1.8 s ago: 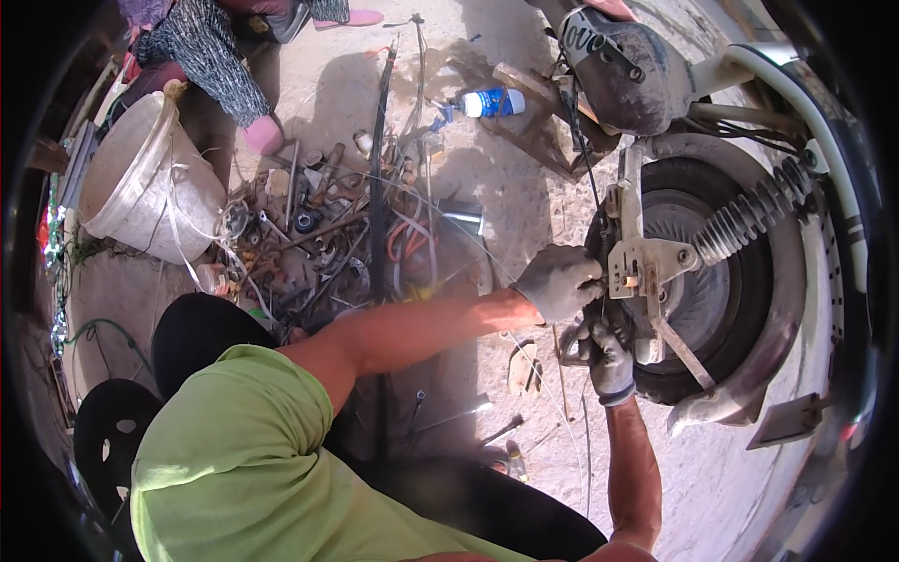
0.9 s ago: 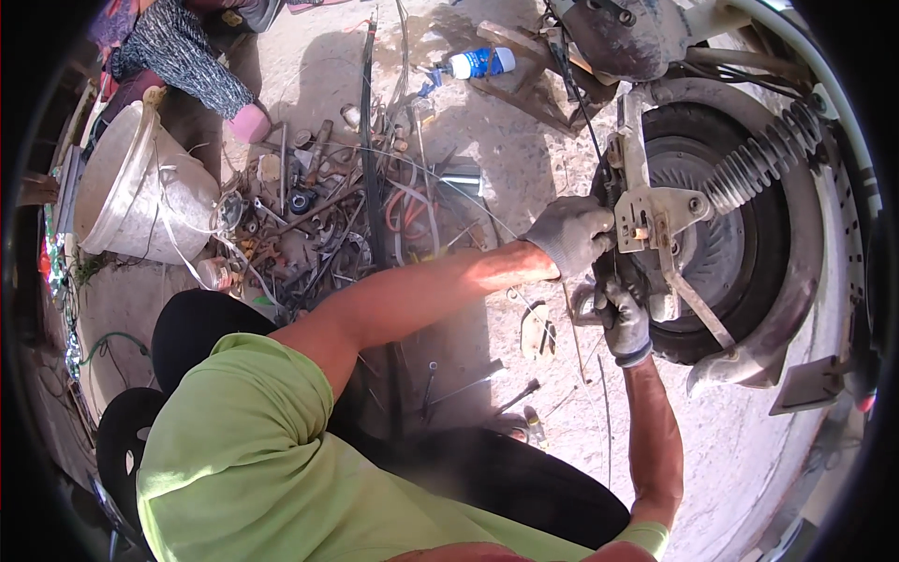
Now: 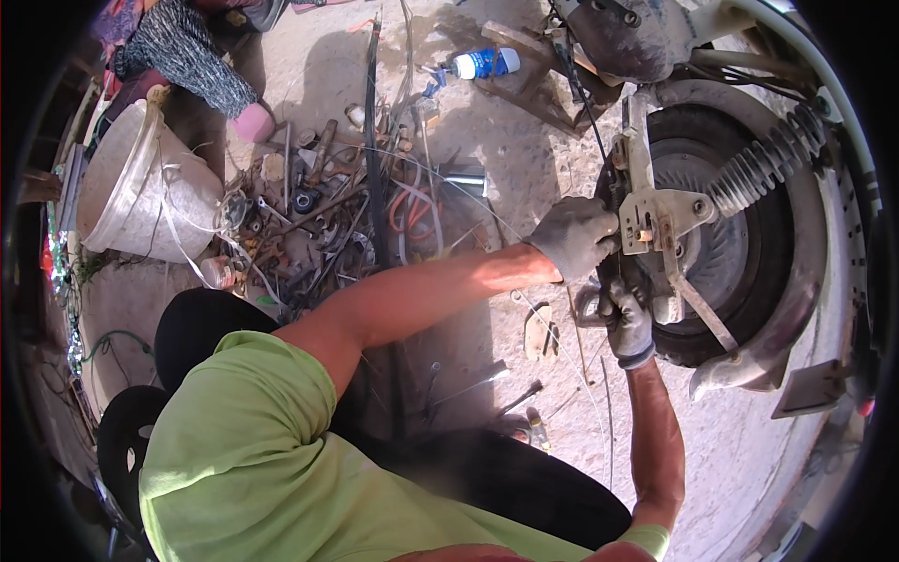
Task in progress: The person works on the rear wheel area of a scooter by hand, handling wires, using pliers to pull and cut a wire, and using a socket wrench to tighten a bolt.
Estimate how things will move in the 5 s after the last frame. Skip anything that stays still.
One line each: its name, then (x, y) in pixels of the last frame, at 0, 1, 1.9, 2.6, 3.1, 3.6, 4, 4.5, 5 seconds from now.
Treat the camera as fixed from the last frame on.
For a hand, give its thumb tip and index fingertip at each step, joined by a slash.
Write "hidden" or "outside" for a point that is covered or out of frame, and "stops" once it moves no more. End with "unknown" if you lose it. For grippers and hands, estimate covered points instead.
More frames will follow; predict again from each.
left hand: (610, 246)/(606, 231) (609, 243)/(606, 227) (609, 243)/(607, 227) (608, 245)/(605, 230) (607, 245)/(606, 228) (609, 245)/(611, 228) (609, 249)/(608, 228) (615, 251)/(601, 186) (606, 236)/(599, 188)
right hand: (616, 283)/(610, 295) (615, 282)/(607, 280) (613, 283)/(606, 278) (617, 284)/(611, 286) (615, 285)/(610, 289) (615, 284)/(610, 280) (615, 285)/(610, 281) (624, 280)/(613, 270) (634, 288)/(624, 275)

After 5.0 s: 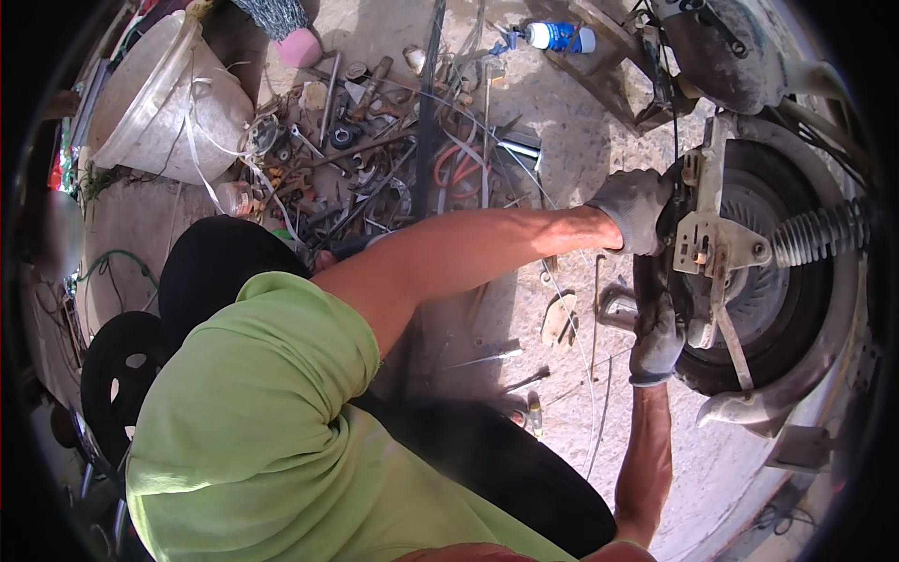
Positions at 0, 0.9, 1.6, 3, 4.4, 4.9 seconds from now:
yellow and black pliers: hidden hidden hidden hidden (555, 328) (609, 326)
left hand: (653, 243)/(657, 194) (656, 237)/(671, 170) stops
right hand: (665, 300)/(658, 284) (665, 281)/(657, 271) (655, 281)/(640, 276) (466, 290)/(481, 266) (573, 351)/(584, 318) (614, 362)/(597, 345)

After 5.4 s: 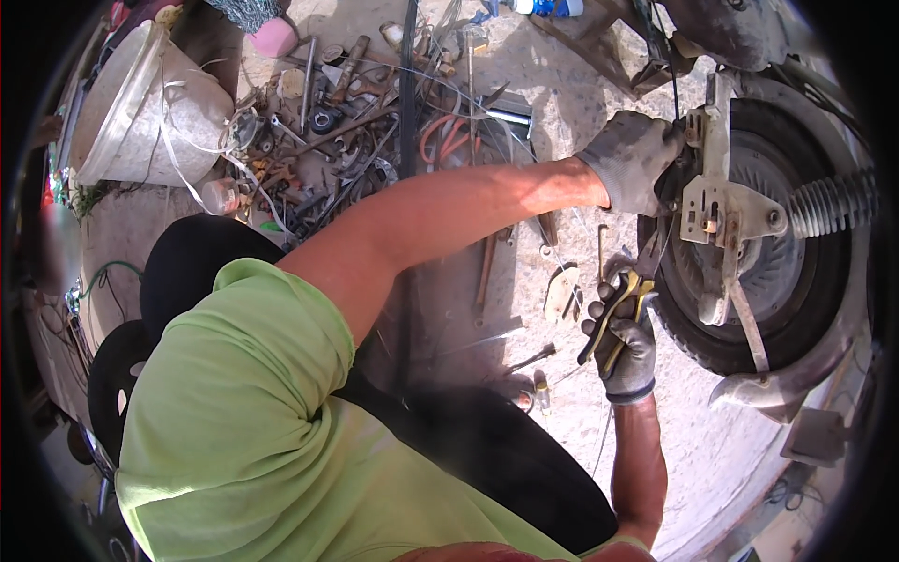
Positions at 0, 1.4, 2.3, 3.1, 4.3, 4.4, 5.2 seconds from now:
yellow and black pliers: (627, 298) (629, 286) (634, 287) (648, 275) (647, 282) stops
left hand: (654, 212)/(676, 137) (649, 199)/(671, 130) (652, 178)/(660, 143) (658, 191)/(675, 136) (660, 218)/(673, 177) (662, 213)/(671, 174) (552, 243)/(549, 233)
right hand: (617, 326)/(613, 280) (639, 294)/(623, 268) (617, 300)/(614, 287) (626, 308)/(623, 311) (621, 315)/(620, 301) (620, 313)/(620, 298) (614, 294)/(617, 282)

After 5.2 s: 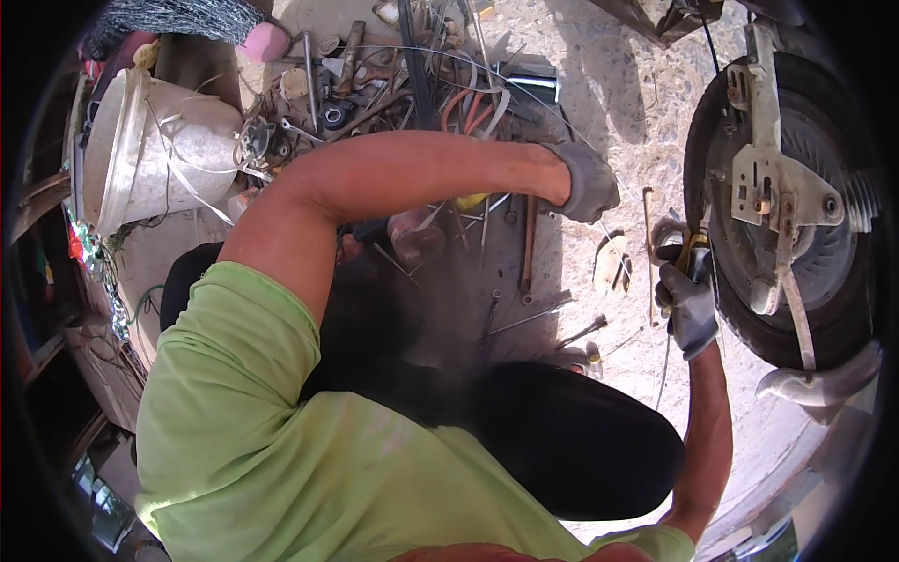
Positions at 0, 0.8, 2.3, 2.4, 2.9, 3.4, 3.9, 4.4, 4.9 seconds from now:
yellow and black pliers: (694, 256) (690, 248) (688, 245) (687, 244) (691, 241) (686, 242) stops
T-handle socket wrench: hidden hidden (522, 82) (522, 82) (529, 75) (560, 81) (583, 133) (601, 144) (601, 169)
small silver spanner: (531, 316) (516, 331) (554, 117) stops
thin steel brake wire: (709, 225) (702, 217) (700, 209) stops
left hand: (596, 215)/(591, 204) (560, 327)/(560, 317) (508, 89)/(537, 57) (481, 121)/(513, 98) (504, 138)/(521, 129) (483, 37)/(461, 85) (465, 60)/(486, 98) (479, 75)/(505, 112) (492, 123)/(515, 154)
right hand: (663, 269)/(666, 256) (659, 266)/(659, 254) (657, 268)/(657, 251) (659, 267)/(659, 250) (658, 273)/(666, 245) (657, 268)/(666, 233) (657, 264)/(658, 249) stops

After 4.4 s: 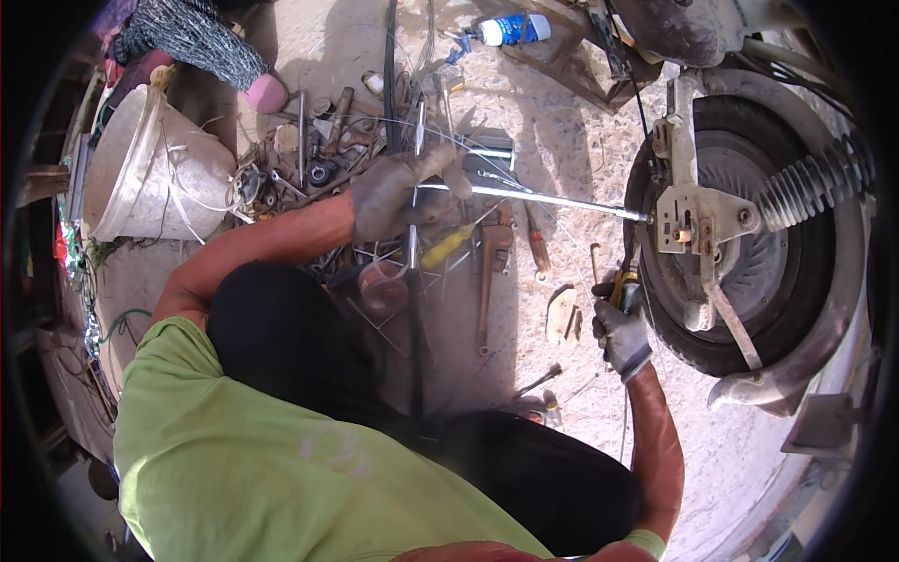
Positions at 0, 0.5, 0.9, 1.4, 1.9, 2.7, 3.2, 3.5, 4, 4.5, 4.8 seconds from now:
yellow and black pliers: (627, 281) (628, 279) (627, 279) (627, 278) (627, 279) (627, 278) (624, 278) (622, 276) (592, 255) stops
T-handle socket wrench: (531, 198) (530, 217) (531, 235) (530, 246) (538, 243) (541, 241) (542, 252) (585, 257) (589, 257) (553, 210) (571, 244)
left hand: (442, 146)/(463, 178) (451, 186)/(469, 213) (465, 256)/(491, 243) (457, 270)/(482, 241) (436, 273)/(495, 221) (452, 230)/(516, 219) (415, 302)/(486, 232) (412, 294)/(489, 230) (425, 297)/(499, 231) (385, 234)/(431, 196) (415, 267)/(491, 232)
right hand: (599, 301)/(600, 291) (600, 300)/(600, 289) (600, 300)/(600, 289) (599, 300)/(597, 289) (597, 300)/(597, 290) (598, 298)/(600, 289) (596, 298)/(595, 288) (591, 297)/(593, 286) (566, 274)/(570, 271) (563, 270)/(566, 265) (559, 280)/(566, 263)

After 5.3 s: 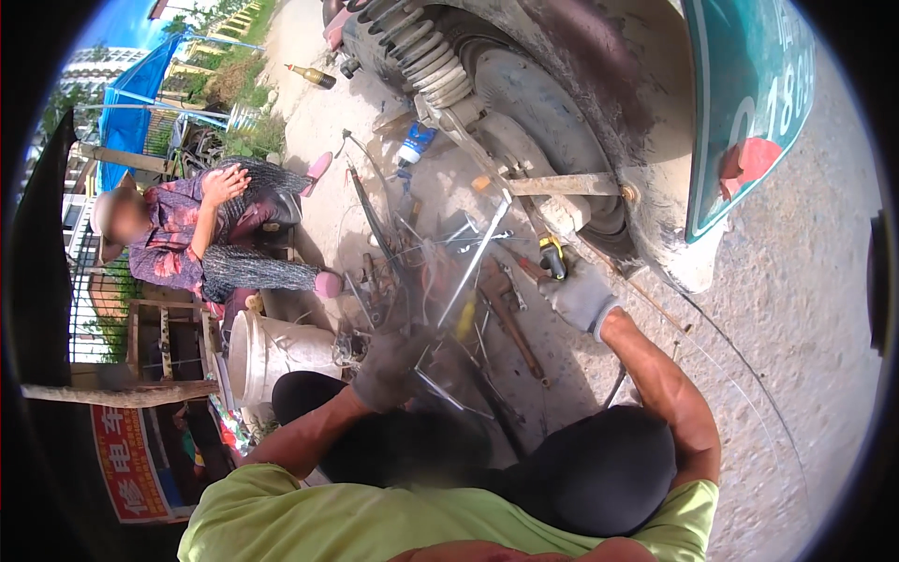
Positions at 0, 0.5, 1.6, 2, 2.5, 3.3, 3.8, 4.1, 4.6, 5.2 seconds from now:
yellow and black pliers: (549, 249) (554, 249) (556, 331) stops
T-handle socket wrench: (468, 274) (476, 288) (461, 262) (467, 259) (466, 266) (451, 260) (448, 257) (452, 258) (430, 257) (433, 257)
left hand: (429, 358)/(438, 324) (448, 360)/(443, 337) (404, 325)/(427, 322) (401, 318)/(428, 323) (404, 311)/(443, 315) (379, 300)/(408, 297) (378, 306)/(395, 298) (382, 316)/(388, 302) (347, 322)/(369, 296) (364, 316)/(365, 290)
right hand: (546, 280)/(551, 267) (552, 286)/(548, 276) (526, 257)/(542, 215) (525, 224)/(527, 213) (525, 228)/(532, 203) (542, 218)/(534, 210) (540, 226)/(532, 212) (543, 237)/(536, 208) (544, 239)/(536, 215) (538, 241)/(532, 217)

